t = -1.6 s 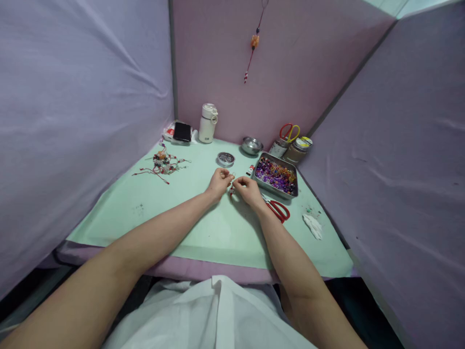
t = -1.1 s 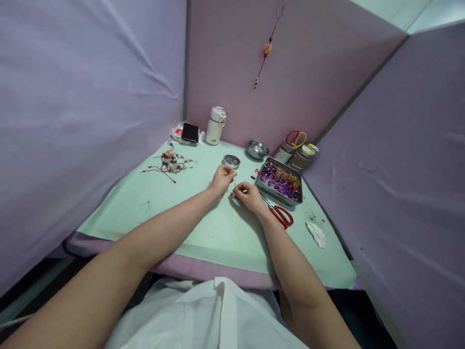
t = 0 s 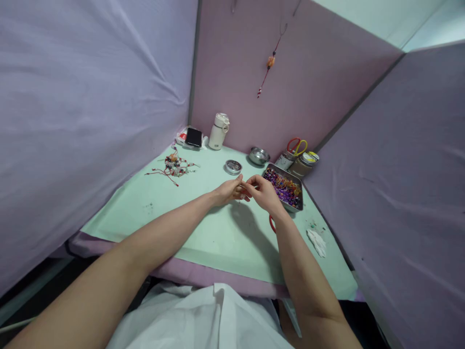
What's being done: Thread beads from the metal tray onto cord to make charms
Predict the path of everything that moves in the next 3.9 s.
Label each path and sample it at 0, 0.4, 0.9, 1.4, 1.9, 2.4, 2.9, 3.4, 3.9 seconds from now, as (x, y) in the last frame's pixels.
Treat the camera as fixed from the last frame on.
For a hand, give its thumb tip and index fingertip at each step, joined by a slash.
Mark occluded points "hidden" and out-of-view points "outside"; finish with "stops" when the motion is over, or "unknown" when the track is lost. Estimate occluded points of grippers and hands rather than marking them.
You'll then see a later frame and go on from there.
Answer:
beaded cord charm: (245, 191) (245, 183) (243, 175) (228, 154) hidden hidden hidden hidden hidden
left hand: (244, 174)/(249, 189) (243, 171)/(249, 184) (245, 172)/(245, 178) (245, 183)/(246, 169) (250, 193)/(261, 181) (249, 193)/(254, 194) (230, 186)/(231, 181) (233, 190)/(234, 183) (244, 194)/(242, 199)
right hand: (246, 185)/(247, 187) (254, 172)/(256, 176) (253, 162)/(255, 166) (234, 139)/(237, 144) (214, 150)/(213, 152) (236, 179)/(235, 182) (236, 181)/(233, 184) (238, 180)/(234, 183) (240, 176)/(238, 177)

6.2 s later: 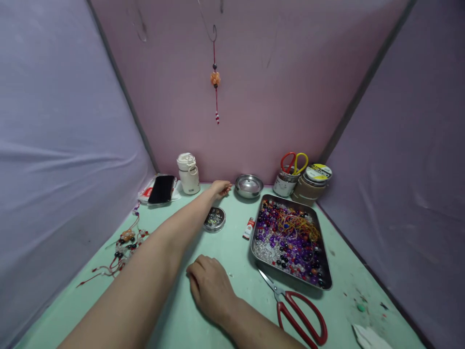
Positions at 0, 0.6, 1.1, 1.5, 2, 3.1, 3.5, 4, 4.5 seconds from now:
thin beading cord: hidden hidden (225, 246) (232, 260) (228, 269) (223, 274) (217, 284) (212, 298) (217, 276)
left hand: (233, 182)/(234, 184) (212, 179)/(214, 182) (226, 253)/(224, 254) (224, 277)/(228, 266) (222, 276)/(227, 279) (217, 262)/(212, 264) (210, 260)/(208, 258) (212, 262)/(207, 264) (220, 268)/(209, 265)
right hand: (192, 276)/(189, 277) (195, 275)/(187, 271) (230, 246)/(226, 231) (259, 257)/(258, 245) (253, 262)/(278, 235) (228, 282)/(230, 283) (217, 291)/(221, 294) (205, 311)/(212, 314) (221, 256)/(212, 265)

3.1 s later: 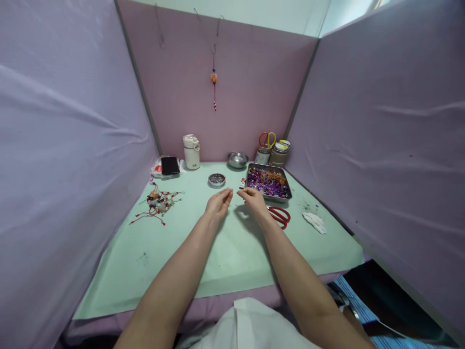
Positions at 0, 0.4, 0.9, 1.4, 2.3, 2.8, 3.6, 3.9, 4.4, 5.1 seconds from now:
red-handled scissors: (278, 215) (278, 215) (278, 215) (278, 215) (278, 215) (278, 215) (278, 215) (273, 214) (265, 208) (247, 197)
thin beading cord: (235, 192) (232, 197) (230, 204) (231, 194) (232, 194) (237, 198) (233, 196) (234, 195) (232, 193) (231, 193)
left hand: (229, 189)/(227, 189) (226, 186)/(224, 187) (227, 187)/(225, 188) (232, 190)/(225, 191) (234, 194)/(233, 197) (237, 198)/(237, 196) (233, 193)/(231, 195) stops
right hand: (239, 191)/(239, 195) (233, 198)/(234, 202) (229, 207)/(231, 211) (233, 182)/(227, 190) (233, 190)/(232, 194) (233, 192)/(233, 195) (242, 188)/(240, 187) (276, 216)/(278, 218) (263, 212)/(265, 207) (239, 194)/(247, 200)

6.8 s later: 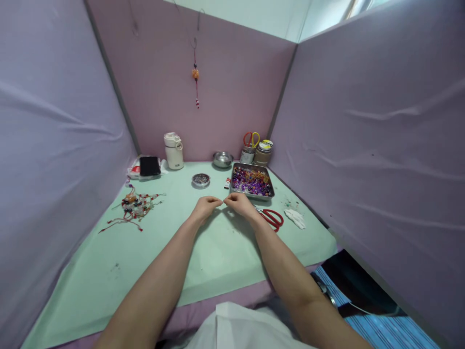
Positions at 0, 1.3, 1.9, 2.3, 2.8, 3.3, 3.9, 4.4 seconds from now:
thin beading cord: (223, 202) (222, 199) (218, 190) (220, 190) (221, 190) (222, 191) stops
left hand: (226, 201)/(223, 204) (223, 199)/(222, 201) (218, 189)/(216, 192) (219, 190)/(219, 192) (219, 191)/(220, 193) (219, 191)/(219, 193) (220, 192)/(221, 195) (221, 191)/(222, 196)
right hand: (224, 201)/(225, 204) (242, 182)/(239, 181) (225, 191)/(227, 189) (225, 191)/(227, 189) (225, 192)/(227, 189) (224, 192)/(226, 189) (223, 193)/(224, 191) (222, 193)/(222, 194)

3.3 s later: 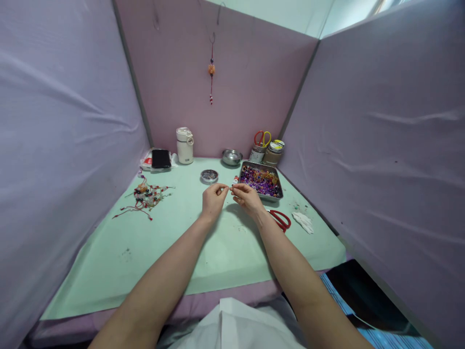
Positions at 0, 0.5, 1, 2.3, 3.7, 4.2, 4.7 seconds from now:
right hand: (233, 189)/(235, 187) (231, 190)/(232, 188) (231, 190)/(230, 191) (255, 179)/(251, 180) (245, 187)/(243, 187) (243, 180)/(240, 179) (232, 190)/(234, 187)

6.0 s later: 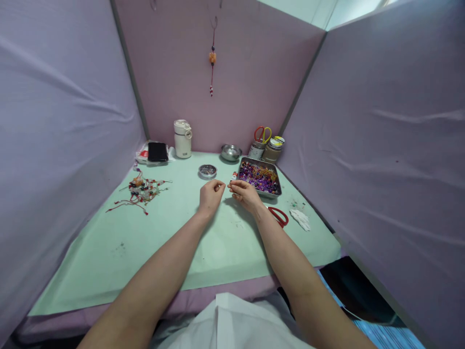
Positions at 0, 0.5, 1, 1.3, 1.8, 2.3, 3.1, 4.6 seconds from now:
left hand: (224, 186)/(225, 188) (225, 187)/(227, 189) (228, 184)/(227, 188) (218, 174)/(226, 186) (229, 186)/(227, 189) (227, 187)/(225, 189) (226, 185)/(224, 188) (224, 185)/(225, 186)
right hand: (231, 186)/(232, 184) (229, 187)/(230, 185) (231, 185)/(231, 186) (233, 184)/(232, 187) (232, 185)/(231, 189) (253, 175)/(250, 176) (246, 176)/(243, 178) (231, 186)/(233, 183)

